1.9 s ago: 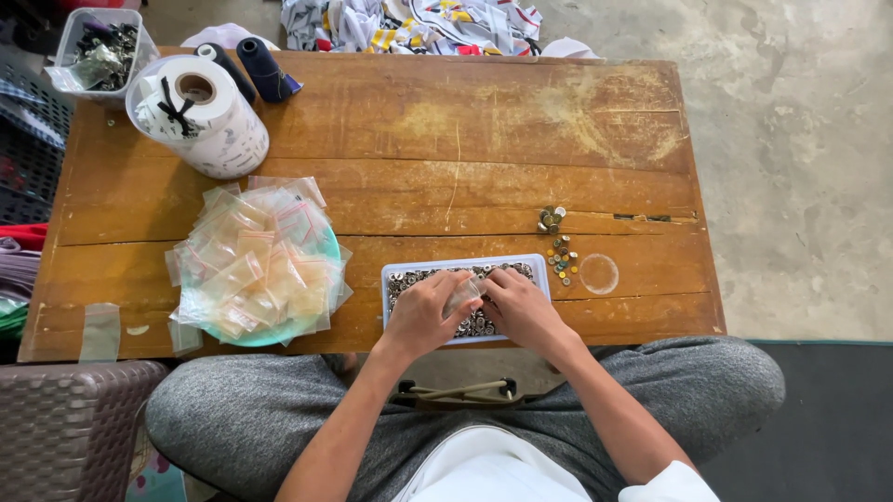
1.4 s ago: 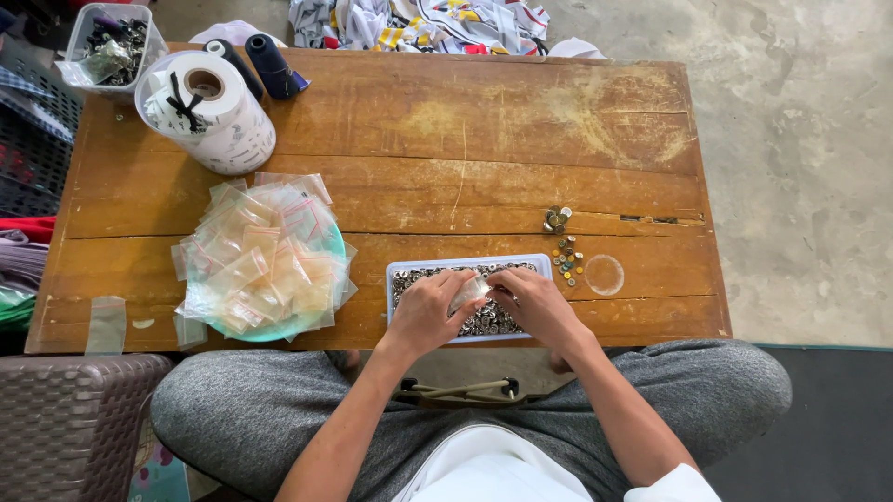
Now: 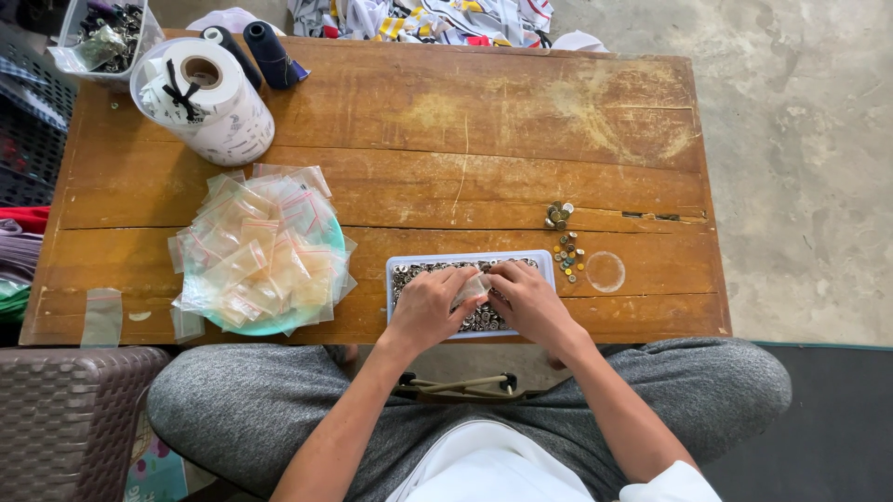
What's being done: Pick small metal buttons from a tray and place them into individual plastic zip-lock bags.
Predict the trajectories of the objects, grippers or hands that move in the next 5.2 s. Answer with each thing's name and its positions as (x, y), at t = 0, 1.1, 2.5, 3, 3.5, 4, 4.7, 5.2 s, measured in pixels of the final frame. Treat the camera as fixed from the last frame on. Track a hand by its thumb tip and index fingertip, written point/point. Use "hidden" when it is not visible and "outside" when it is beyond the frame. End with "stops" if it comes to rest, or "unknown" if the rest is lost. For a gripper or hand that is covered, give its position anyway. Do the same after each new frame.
left hand: (483, 298)/(479, 271) (482, 298)/(477, 270) (479, 309)/(482, 271) (451, 302)/(455, 292) (462, 314)/(463, 293) (465, 314)/(464, 291) (465, 306)/(471, 293) (464, 309)/(473, 281)

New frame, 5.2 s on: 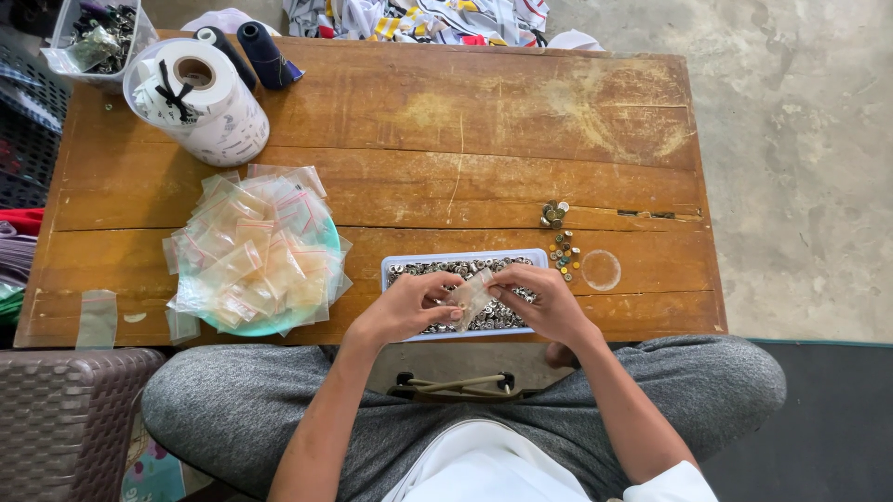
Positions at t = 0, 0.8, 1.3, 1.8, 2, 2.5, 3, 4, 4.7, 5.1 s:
left hand: (461, 309)/(470, 280) (479, 298)/(474, 267) stops
right hand: (493, 291)/(485, 287) (486, 293)/(472, 273) (486, 298)/(487, 291) (491, 286)/(481, 282) (496, 284)/(485, 278) (491, 281)/(479, 279) (485, 295)/(482, 285) (494, 285)/(487, 279) (490, 280)/(482, 269) (483, 298)/(481, 295)

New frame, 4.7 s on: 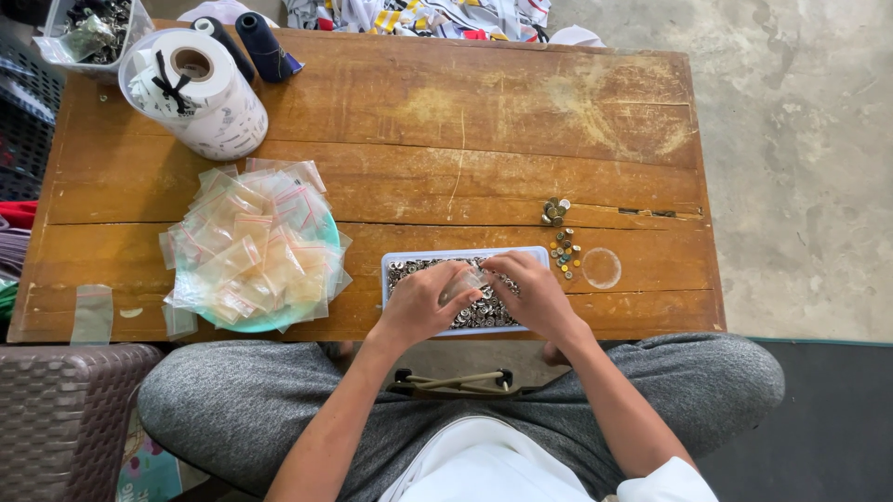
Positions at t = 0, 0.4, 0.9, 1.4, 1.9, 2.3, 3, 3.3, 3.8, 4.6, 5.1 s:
right hand: (489, 278)/(481, 268) (482, 297)/(480, 293) (488, 286)/(480, 289) (489, 279)/(481, 273) (493, 274)/(486, 270) (486, 293)/(480, 283) (493, 288)/(482, 282) (489, 281)/(482, 277) (496, 274)/(486, 267) (486, 292)/(483, 290) (493, 282)/(482, 281)

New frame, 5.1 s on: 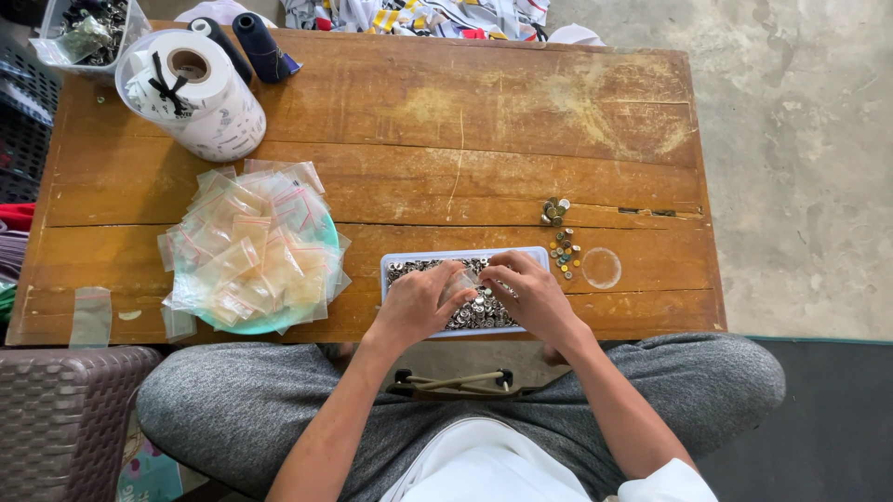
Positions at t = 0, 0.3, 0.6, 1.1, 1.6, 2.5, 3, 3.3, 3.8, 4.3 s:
left hand: (474, 292)/(463, 276) (475, 294)/(465, 274) (476, 298)/(466, 275) (479, 300)/(468, 271) (473, 310)/(476, 271) (473, 315)/(469, 295) (471, 317)/(469, 296) (471, 314)/(470, 296) (486, 314)/(474, 270) (488, 303)/(476, 269)
right hand: (492, 281)/(481, 279) (488, 279)/(482, 272) (484, 281)/(478, 278) (479, 294)/(469, 283) (482, 291)/(471, 286) (492, 284)/(489, 286) (493, 286)/(488, 287) (493, 286)/(488, 285) (486, 292)/(481, 292) (486, 291)/(474, 277)

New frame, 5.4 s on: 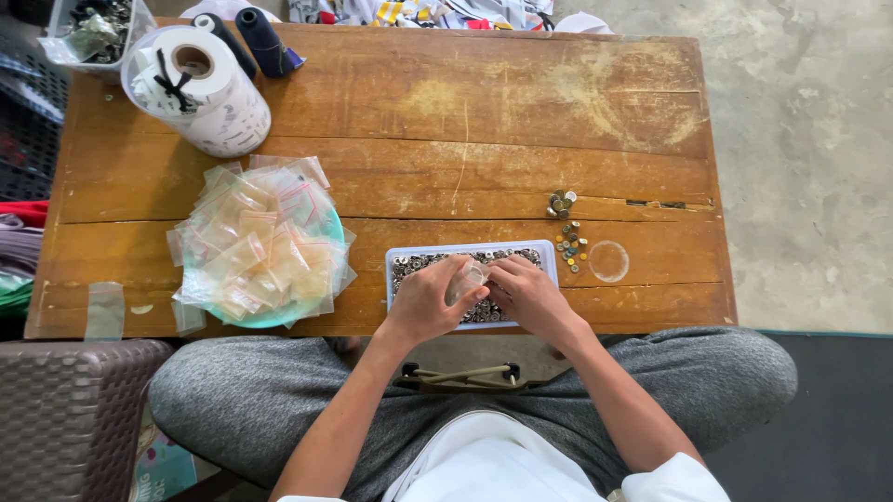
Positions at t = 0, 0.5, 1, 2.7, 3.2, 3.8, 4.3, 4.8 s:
small clear zip-lock bag: (467, 280) (469, 281) (467, 285) (487, 287) (474, 281) (470, 270) (486, 274) (490, 277)
left hand: (488, 290)/(473, 268) (488, 294)/(475, 268) (486, 297)/(471, 269) (495, 299)/(484, 270) (487, 295)/(477, 268) (489, 282)/(476, 257) (506, 283)/(495, 259) (504, 291)/(494, 261)

